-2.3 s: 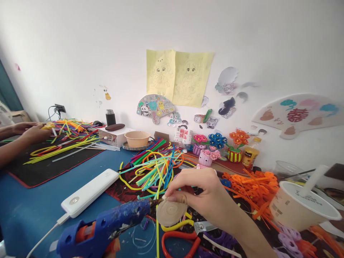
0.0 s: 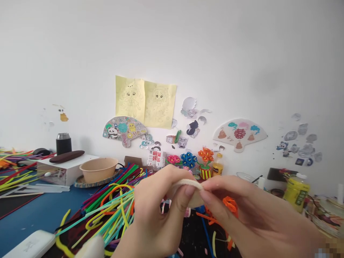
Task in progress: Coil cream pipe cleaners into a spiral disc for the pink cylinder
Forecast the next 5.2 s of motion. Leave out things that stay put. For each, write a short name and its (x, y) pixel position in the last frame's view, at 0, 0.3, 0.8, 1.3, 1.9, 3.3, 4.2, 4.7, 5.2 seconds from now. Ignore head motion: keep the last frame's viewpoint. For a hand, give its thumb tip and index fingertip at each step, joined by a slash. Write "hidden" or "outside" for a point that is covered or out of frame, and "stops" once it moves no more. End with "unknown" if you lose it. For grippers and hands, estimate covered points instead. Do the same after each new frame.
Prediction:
cream pipe cleaner spiral disc: (188, 192) (183, 187) (182, 183) (181, 181) (187, 185) (189, 184) (194, 189) stops
left hand: (192, 187)/(199, 191) (191, 182)/(196, 187) (193, 181)/(194, 184) (190, 182)/(196, 182) (191, 183)/(199, 184) (191, 182)/(199, 184) (191, 187)/(199, 188) stops
right hand: (205, 190)/(203, 194) (202, 186)/(198, 188) (204, 182)/(198, 187) (205, 187)/(197, 185) (202, 188)/(199, 189) (208, 185)/(202, 185) (216, 195)/(201, 191) (213, 187)/(206, 182) (211, 191)/(201, 185)

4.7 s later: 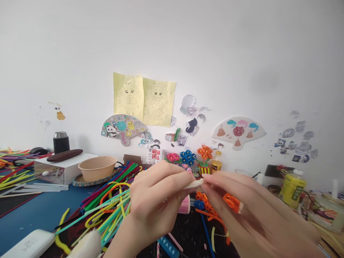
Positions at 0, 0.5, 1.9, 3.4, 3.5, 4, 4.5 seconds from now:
cream pipe cleaner spiral disc: (193, 185) (192, 185) (185, 180) (184, 182) (183, 184) (197, 165) (194, 178)
left hand: (190, 184)/(199, 185) (192, 184)/(200, 184) (195, 170)/(188, 185) (189, 171)/(193, 181) (188, 175)/(194, 183) (182, 165)/(182, 168) (186, 170)/(187, 177)
right hand: (213, 185)/(205, 180) (211, 189)/(201, 182) (198, 170)/(195, 175) (198, 175)/(180, 188) (192, 178)/(175, 189) (191, 167)/(189, 165) (190, 171)/(185, 172)

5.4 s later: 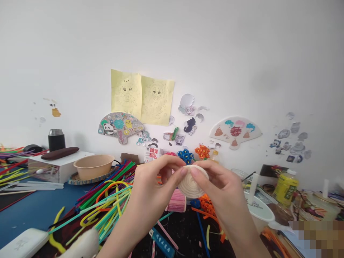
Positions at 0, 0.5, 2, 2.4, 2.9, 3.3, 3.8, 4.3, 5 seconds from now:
left hand: (187, 169)/(186, 172) (183, 172)/(184, 176) (185, 175)/(183, 178) (183, 169)/(181, 166) (181, 172)/(180, 172) (186, 178)/(183, 174) (179, 171)/(181, 175) (180, 169)/(185, 170) (185, 174)/(191, 172)
right hand: (189, 169)/(185, 168) (186, 174)/(185, 180) (192, 171)/(189, 183) (199, 168)/(196, 181) (195, 174)/(187, 179) (196, 175)/(190, 184) (194, 172)/(188, 181) (197, 166)/(186, 170) (192, 169)/(187, 164)

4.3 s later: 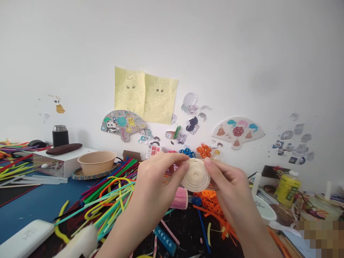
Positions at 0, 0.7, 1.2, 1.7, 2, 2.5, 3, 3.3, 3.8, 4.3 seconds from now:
cream pipe cleaner spiral disc: (195, 175) (197, 178) (195, 176) (195, 184) (193, 183) (194, 188) (193, 184) (190, 187) (191, 177) (186, 171)
left hand: (185, 165)/(190, 165) (189, 170)/(195, 168) (188, 166)/(191, 167) (190, 168)/(193, 173) (187, 168)/(191, 173) (189, 170)/(193, 175) (195, 172)/(186, 190) (194, 172)/(179, 190) (193, 169)/(190, 180) (189, 162)/(186, 172)
right hand: (201, 162)/(191, 166) (196, 165)/(192, 160) (197, 165)/(192, 161) (196, 166)/(194, 173) (198, 164)/(192, 169) (196, 169)/(195, 176) (198, 166)/(194, 172) (195, 169)/(192, 175) (199, 166)/(198, 172) (200, 163)/(194, 162)

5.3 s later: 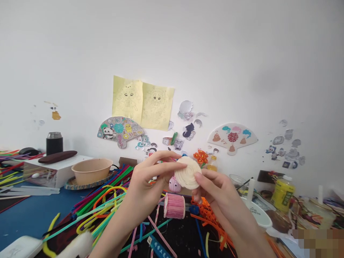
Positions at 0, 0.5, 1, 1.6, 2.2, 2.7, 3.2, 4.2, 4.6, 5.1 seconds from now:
cream pipe cleaner spiral disc: (188, 173) (192, 167) (190, 167) (190, 173) (189, 171) (195, 177) (199, 178) (194, 178) (192, 181) (191, 181)
left hand: (173, 168)/(190, 168) (163, 160)/(175, 160) (181, 168)/(182, 172) (179, 171)/(181, 173) (179, 169)/(181, 170) (184, 173)/(188, 172) (185, 173)/(186, 180) (186, 175)/(185, 179) (183, 177)/(180, 185) (179, 177)/(177, 184)
right hand: (194, 171)/(188, 184) (195, 171)/(193, 183) (187, 173)/(182, 173) (186, 175)/(183, 177) (185, 173)/(182, 174) (185, 173)/(182, 172) (186, 174)/(184, 178) (185, 177)/(182, 175) (183, 179)/(180, 180) (183, 180)/(180, 181)

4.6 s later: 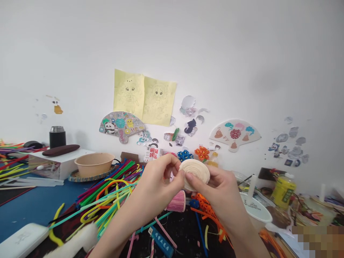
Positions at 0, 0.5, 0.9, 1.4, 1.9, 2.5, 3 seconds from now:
cream pipe cleaner spiral disc: (194, 175) (193, 175) (193, 176) (193, 176) (198, 175) (190, 169) (183, 164)
left hand: (185, 171)/(181, 179) (181, 171)/(178, 177) (180, 171)/(177, 178) (178, 172)/(177, 178) (180, 169)/(180, 176) (177, 164)/(178, 166) (169, 159)/(174, 158)
right hand: (185, 172)/(181, 173) (185, 173)/(182, 174) (184, 175)/(182, 175) (184, 175)/(183, 179) (188, 174)/(186, 174) (197, 170)/(197, 176) (188, 168)/(187, 170)

